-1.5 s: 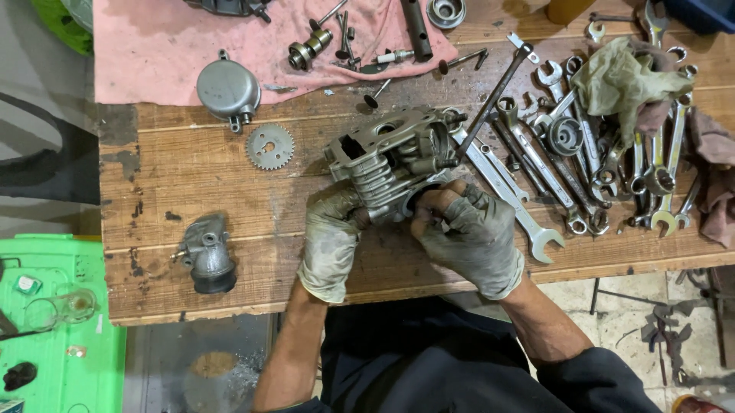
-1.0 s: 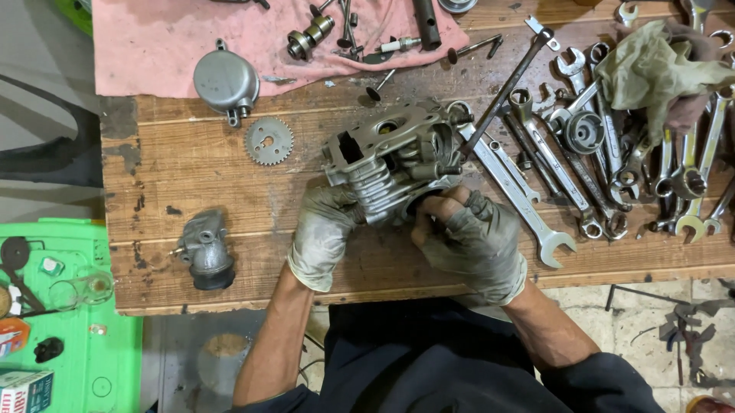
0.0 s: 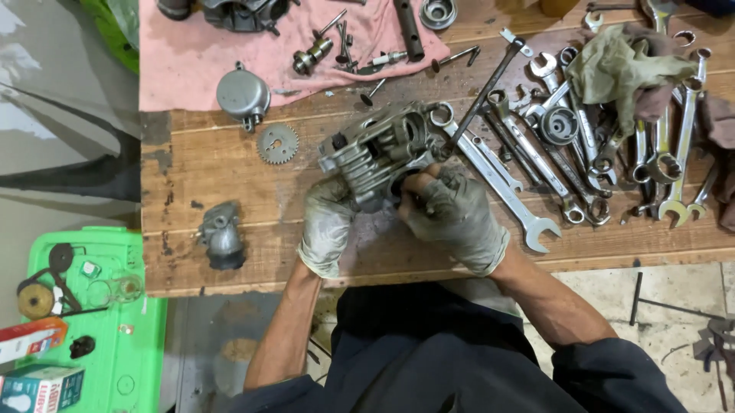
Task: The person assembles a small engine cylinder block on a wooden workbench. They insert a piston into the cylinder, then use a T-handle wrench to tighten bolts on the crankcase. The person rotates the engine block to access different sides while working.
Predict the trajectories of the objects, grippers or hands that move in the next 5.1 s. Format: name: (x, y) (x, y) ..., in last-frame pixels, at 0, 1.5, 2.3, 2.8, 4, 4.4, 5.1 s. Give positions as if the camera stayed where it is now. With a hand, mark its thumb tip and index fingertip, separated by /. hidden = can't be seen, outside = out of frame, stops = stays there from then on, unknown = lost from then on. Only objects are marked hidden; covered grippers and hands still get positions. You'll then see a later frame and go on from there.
silver finned cylinder head: (381, 155) (372, 160) (388, 162) (394, 173) (370, 191) (375, 187) (381, 166)
left hand: (371, 179)/(370, 180) (327, 184)/(310, 164) (383, 221)/(357, 135) (365, 96)/(428, 128) (361, 107)/(356, 123) (374, 142)/(362, 146) (411, 128)/(393, 126)
right hand: (396, 192)/(398, 190) (400, 191)/(398, 182) (427, 180)/(425, 169) (429, 181)/(451, 168) (507, 184)/(515, 167) (518, 223)/(520, 196) (426, 216)/(440, 184)

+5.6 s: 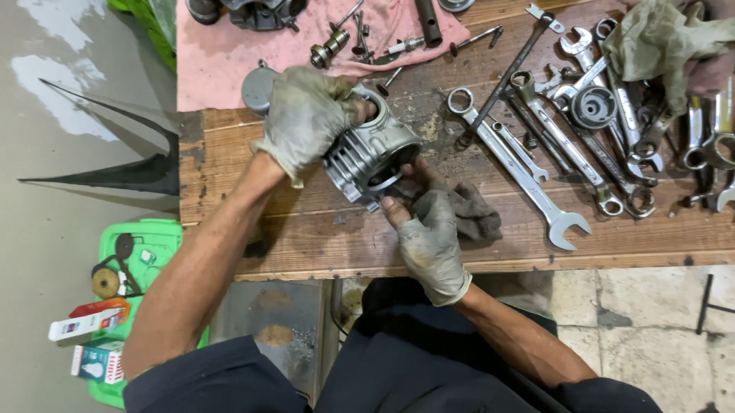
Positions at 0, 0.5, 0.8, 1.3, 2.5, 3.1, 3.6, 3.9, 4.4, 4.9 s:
silver finned cylinder head: (367, 149) (365, 153) (355, 169) (349, 188) (352, 184) (362, 173) stops
long steel bolt: (542, 140) (542, 140) (542, 140) (542, 140) (542, 140) (447, 176) (438, 179) (445, 199) (445, 192) (445, 185)
left hand: (371, 100)/(335, 130) (351, 118)/(343, 119) (346, 145)/(336, 152) (334, 200)/(303, 189) (329, 191)/(319, 192) (332, 179)/(323, 183) (330, 182)/(321, 183) stops
right hand: (391, 201)/(408, 179) (397, 173)/(413, 131) (365, 208)/(379, 162) (384, 237)/(385, 192) (576, 151)/(598, 165) (496, 194)/(489, 178) (479, 191)/(474, 178) (473, 220)/(484, 202) (496, 215)/(497, 183) (494, 203)/(487, 189)

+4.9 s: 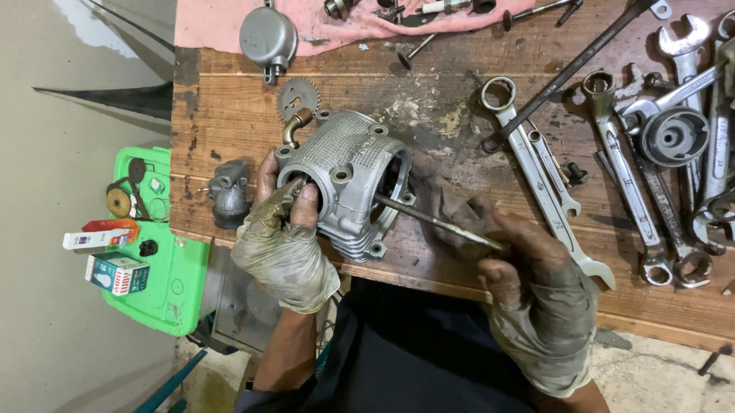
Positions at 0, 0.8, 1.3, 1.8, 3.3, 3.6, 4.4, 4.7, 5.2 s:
silver finned cylinder head: (346, 182) (344, 184) (345, 186) (337, 201) (314, 203) (328, 193) (328, 190) (337, 183) (342, 177)
long steel bolt: (439, 223) (436, 224) (434, 226) (424, 249) (434, 230) (429, 233) (412, 244) (417, 242) (423, 238)
left hand: (306, 186)/(297, 182) (306, 189)/(296, 185) (305, 191)/(297, 188) (305, 217)/(300, 211) (303, 225)/(297, 228) (321, 218)/(315, 228) (326, 222)/(313, 217) (329, 207)/(323, 208) (334, 200)/(331, 203)
right hand: (493, 259)/(491, 235) (502, 249)/(497, 243) (502, 252)/(493, 255) (483, 277)/(476, 281) (463, 249)/(474, 245) (446, 254)/(456, 250) (426, 265)/(435, 260) (437, 263)/(452, 256) (443, 246)/(452, 255)

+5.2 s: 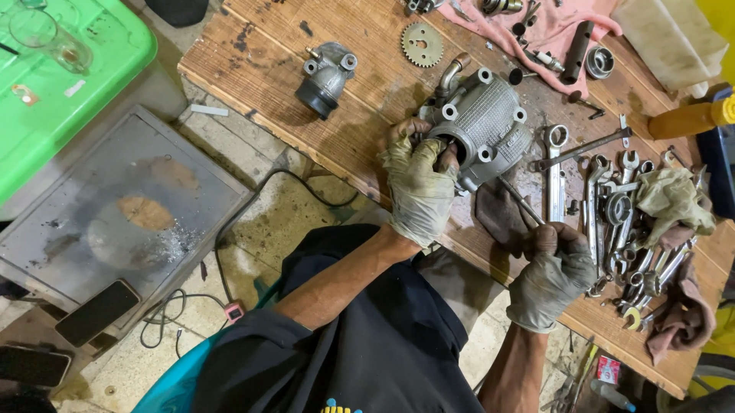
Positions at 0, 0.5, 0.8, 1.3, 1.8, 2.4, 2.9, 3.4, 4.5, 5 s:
dark T-handle socket wrench: (582, 148) (582, 148) (582, 148) (582, 148) (582, 148) (596, 142) (594, 140) (607, 212) (541, 265) (578, 222)
left hand: (449, 143)/(443, 143) (446, 139)/(441, 145) (444, 137)/(438, 146) (457, 148)/(450, 152) (466, 137)/(449, 142) (455, 141)/(453, 149) (447, 142)/(451, 152) (453, 141)/(445, 145) (456, 143)/(446, 147) (450, 147)/(444, 143)
right hand: (542, 213)/(539, 223) (539, 219)/(543, 219) (543, 214)/(541, 220) (571, 221)/(563, 218) (551, 212)/(568, 210) (586, 136)/(587, 163) (582, 150)/(579, 153) (613, 241)/(602, 220) (542, 264)/(562, 250) (560, 239)/(554, 233)

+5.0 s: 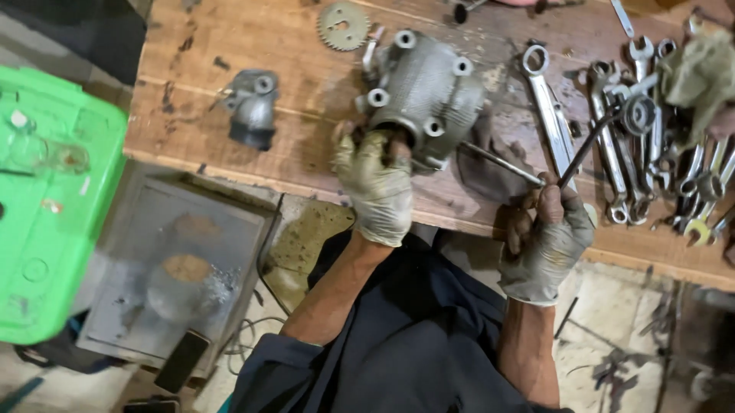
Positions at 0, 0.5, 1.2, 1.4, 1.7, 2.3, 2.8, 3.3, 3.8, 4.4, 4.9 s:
silver finned cylinder head: (420, 98) (408, 102) (404, 105) (406, 104) (410, 107) (423, 103) (425, 105) (427, 101) (421, 103) (419, 107) (426, 100)
dark T-handle socket wrench: (578, 161) (575, 159) (537, 170) (523, 203) (522, 216) (546, 187) (541, 216) (601, 194) (581, 157) (576, 158) (550, 185)
left hand: (397, 135)/(388, 133) (386, 142)/(363, 124) (395, 133)/(381, 137) (393, 130)/(380, 139) (395, 132)/(383, 138) (408, 131)/(389, 134) (409, 136)/(389, 138) (410, 138)/(393, 138) (396, 137)/(379, 130) (401, 138)/(388, 142) (407, 138)/(394, 141)
right hand: (557, 189)/(550, 183) (546, 183)/(552, 192) (535, 199)/(523, 190) (524, 223)/(532, 205) (522, 228)/(530, 217) (570, 233)/(558, 235) (564, 219)/(575, 205) (586, 213)/(600, 196) (569, 178)/(548, 185) (565, 183)/(543, 192) (542, 214)/(558, 189)

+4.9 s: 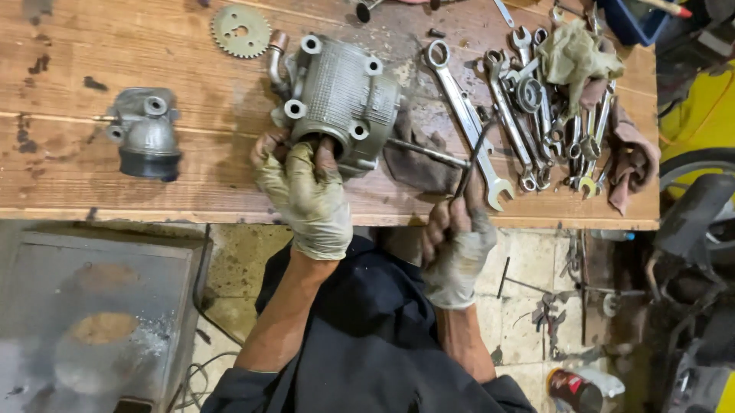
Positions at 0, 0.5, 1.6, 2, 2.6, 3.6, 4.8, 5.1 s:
silver finned cylinder head: (339, 101) (340, 108) (338, 109) (332, 105) (319, 109) (342, 101) (339, 97) (327, 100)
dark T-handle socket wrench: (470, 166) (471, 198) (502, 159) (496, 123) (490, 129) (443, 211) (449, 168) (449, 182)
left hand: (327, 143)/(314, 148) (333, 144)/(311, 147) (331, 143)/(313, 144) (331, 146)/(304, 141) (316, 144)/(307, 147) (340, 135)/(308, 120) (327, 129)/(317, 126) (321, 131)/(274, 109)
right hand: (468, 195)/(477, 169) (496, 192)/(500, 181) (483, 182)/(488, 163) (482, 148)/(474, 158) (469, 155)/(472, 162) (452, 197)/(435, 218) (442, 193)/(451, 187) (451, 189)/(456, 197)

